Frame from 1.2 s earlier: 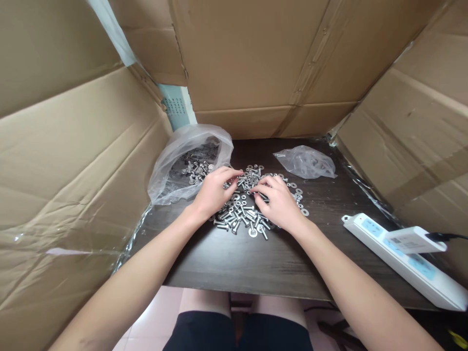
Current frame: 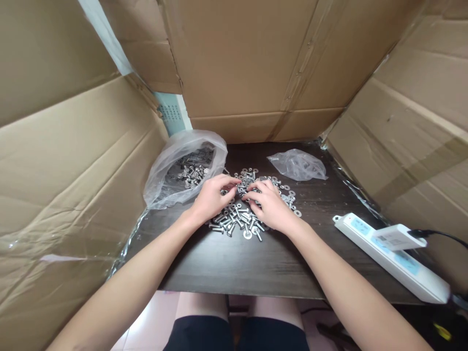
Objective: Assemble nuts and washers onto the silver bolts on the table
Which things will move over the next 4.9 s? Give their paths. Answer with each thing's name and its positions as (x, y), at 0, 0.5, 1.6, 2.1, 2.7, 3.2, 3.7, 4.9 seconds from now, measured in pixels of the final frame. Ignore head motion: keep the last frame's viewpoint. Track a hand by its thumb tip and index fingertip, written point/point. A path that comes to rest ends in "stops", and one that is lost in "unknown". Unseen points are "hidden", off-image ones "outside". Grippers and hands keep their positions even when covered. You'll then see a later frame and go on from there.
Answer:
left hand: (236, 188)/(242, 183) (241, 194)/(245, 188) stops
right hand: (250, 201)/(243, 201) (253, 192)/(250, 191) stops

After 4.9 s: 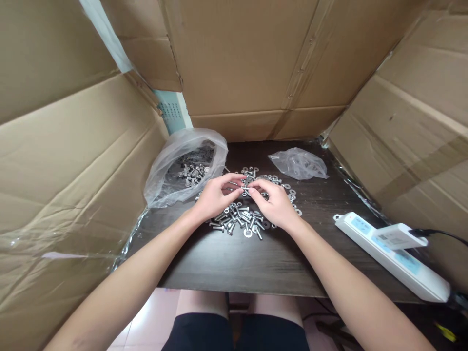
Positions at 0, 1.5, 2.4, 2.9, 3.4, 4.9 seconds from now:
left hand: (243, 191)/(247, 179) (245, 195)/(245, 189) (245, 197)/(244, 192) stops

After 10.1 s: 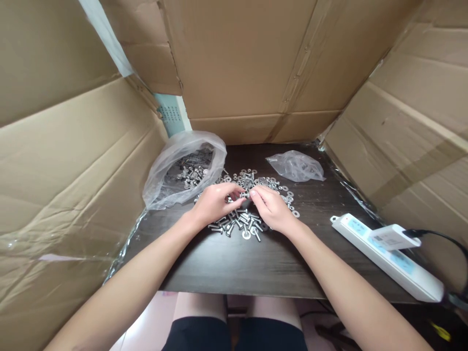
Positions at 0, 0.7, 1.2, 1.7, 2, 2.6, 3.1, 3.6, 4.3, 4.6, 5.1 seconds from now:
right hand: (252, 191)/(253, 202) (249, 199)/(249, 201) (249, 199)/(245, 196) (248, 195)/(248, 202) (251, 198)/(246, 195) (248, 196)/(248, 200) (248, 195)/(252, 205) (251, 198)/(248, 198) (252, 202)/(247, 197) stops

